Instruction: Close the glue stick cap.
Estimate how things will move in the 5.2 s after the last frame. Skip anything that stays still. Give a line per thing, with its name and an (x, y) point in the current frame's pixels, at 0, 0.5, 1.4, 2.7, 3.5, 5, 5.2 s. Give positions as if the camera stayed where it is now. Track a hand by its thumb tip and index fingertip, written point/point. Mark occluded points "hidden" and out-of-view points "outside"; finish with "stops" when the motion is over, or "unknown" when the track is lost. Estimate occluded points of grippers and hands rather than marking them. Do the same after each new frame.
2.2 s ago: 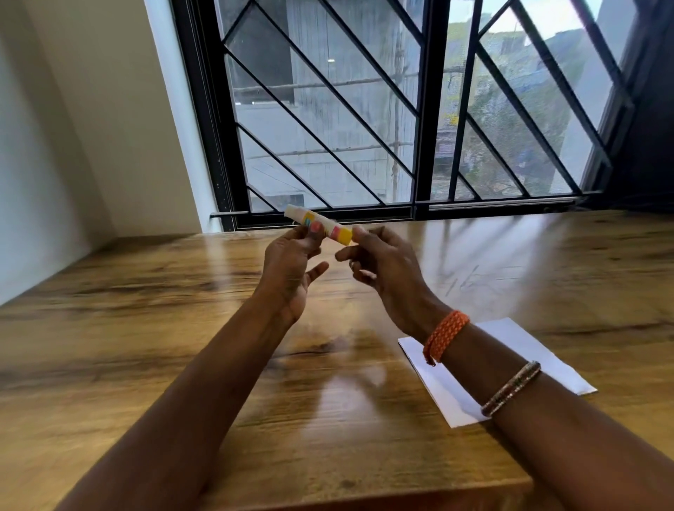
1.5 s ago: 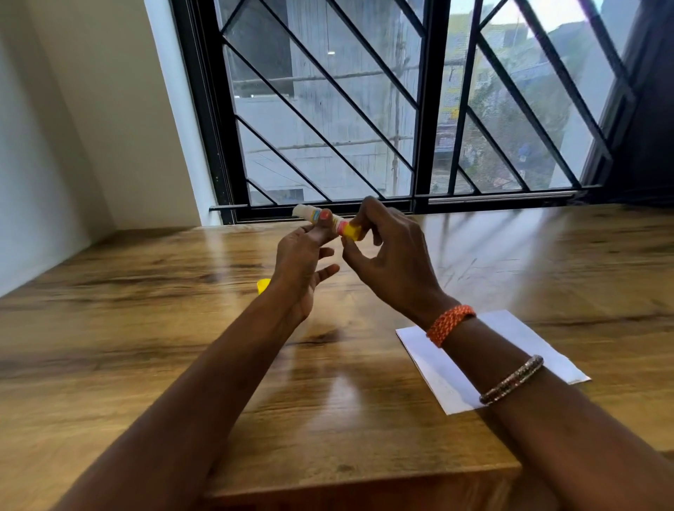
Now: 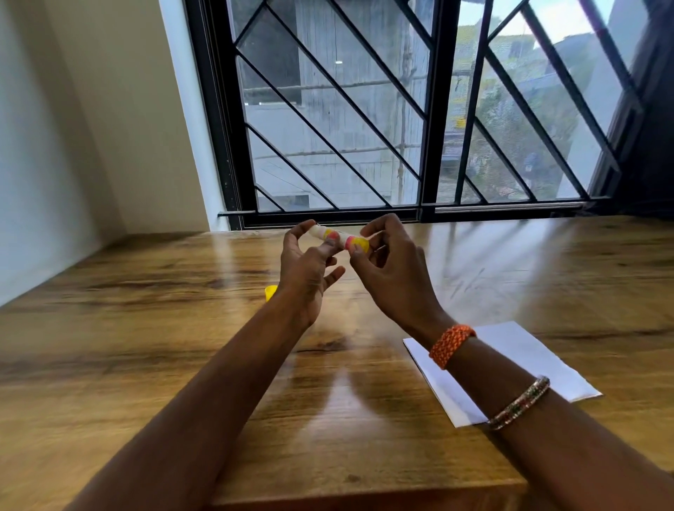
glue stick: (338, 238) (336, 240) (337, 237) (339, 237) (340, 236) (348, 238) (351, 242)
left hand: (338, 237)/(318, 219) (335, 243)/(317, 223) (338, 240)/(300, 217) (338, 230)/(304, 230) (339, 235)/(303, 210) (343, 231)/(320, 235) (343, 229)/(325, 239)
right hand: (348, 242)/(360, 232) (349, 256)/(358, 249) (351, 255)/(356, 239) (354, 257)/(352, 239) (350, 242)/(367, 237) (363, 253)/(362, 238) (377, 261)/(354, 244)

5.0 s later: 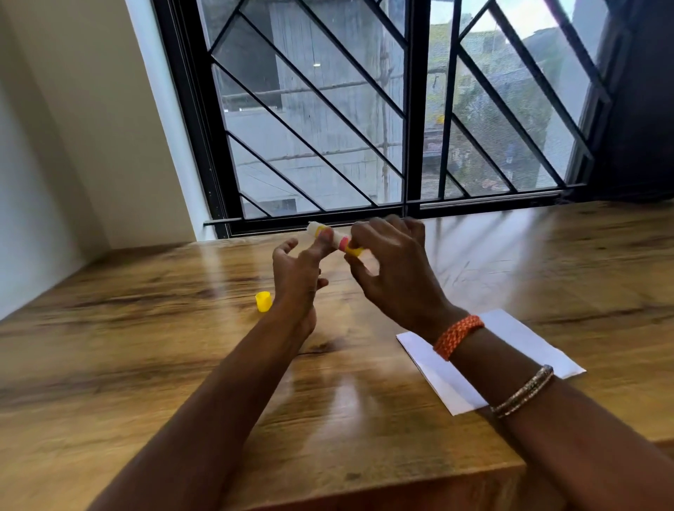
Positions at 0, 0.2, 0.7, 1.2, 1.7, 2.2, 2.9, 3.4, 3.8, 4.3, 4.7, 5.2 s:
glue stick: (335, 239) (338, 243) (332, 241) (330, 242) (330, 243) (333, 249) (332, 256) (334, 243) (330, 247) (333, 252) (340, 251) (334, 247)
left hand: (330, 232)/(307, 238) (330, 231)/(312, 241) (327, 244)/(305, 223) (323, 241)/(300, 224) (318, 226)/(302, 239) (328, 238)/(286, 239) (326, 241)/(315, 257) (327, 233)/(303, 239) (324, 245)/(301, 242) (330, 244)/(310, 248) (337, 242)/(312, 241) (328, 237)/(310, 221)
right hand: (350, 253)/(348, 239) (364, 261)/(340, 245) (346, 241)/(359, 241) (346, 261)/(353, 237) (338, 256)/(346, 247) (339, 262)/(347, 251) (339, 271)/(338, 256) (344, 250)/(358, 246) (338, 253)/(353, 250) (348, 276)/(343, 254) (352, 256)/(359, 255) (339, 262)/(337, 268)

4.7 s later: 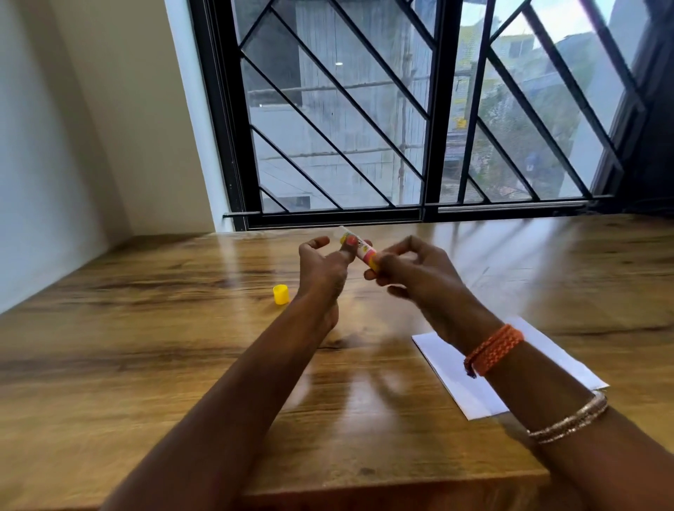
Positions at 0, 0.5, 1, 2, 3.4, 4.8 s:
glue stick: (360, 249) (355, 244) (350, 241) (347, 250) (312, 271) (357, 303)
yellow glue stick cap: (281, 294) (281, 294) (281, 294) (281, 294) (342, 262) (366, 276)
left hand: (358, 240)/(333, 237) (349, 234)/(332, 217) (345, 232)/(332, 222) (340, 244)/(322, 242) (327, 269)/(327, 245) (365, 284)/(343, 257)
right hand: (373, 254)/(380, 254) (359, 259)/(357, 266) (365, 253)/(361, 252) (353, 266)/(361, 250) (333, 270)/(342, 255) (481, 288)/(473, 297)

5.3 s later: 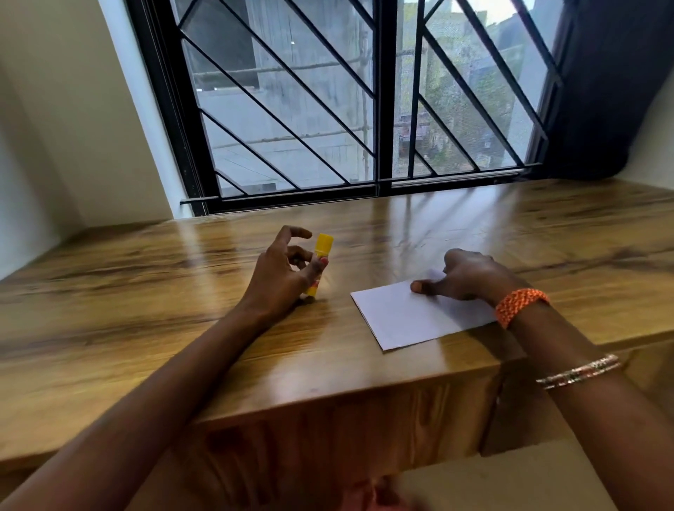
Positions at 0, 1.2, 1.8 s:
glue stick: (318, 270) (268, 236) (268, 243)
yellow glue stick cap: (324, 243) (262, 212) (264, 208)
folded white paper: (427, 310) (328, 252) (322, 234)
left hand: (328, 257)/(314, 234) (277, 240)/(260, 198) (276, 247)/(258, 225)
right hand: (408, 284)/(444, 276) (299, 234)/(292, 235) (315, 254)/(324, 238)

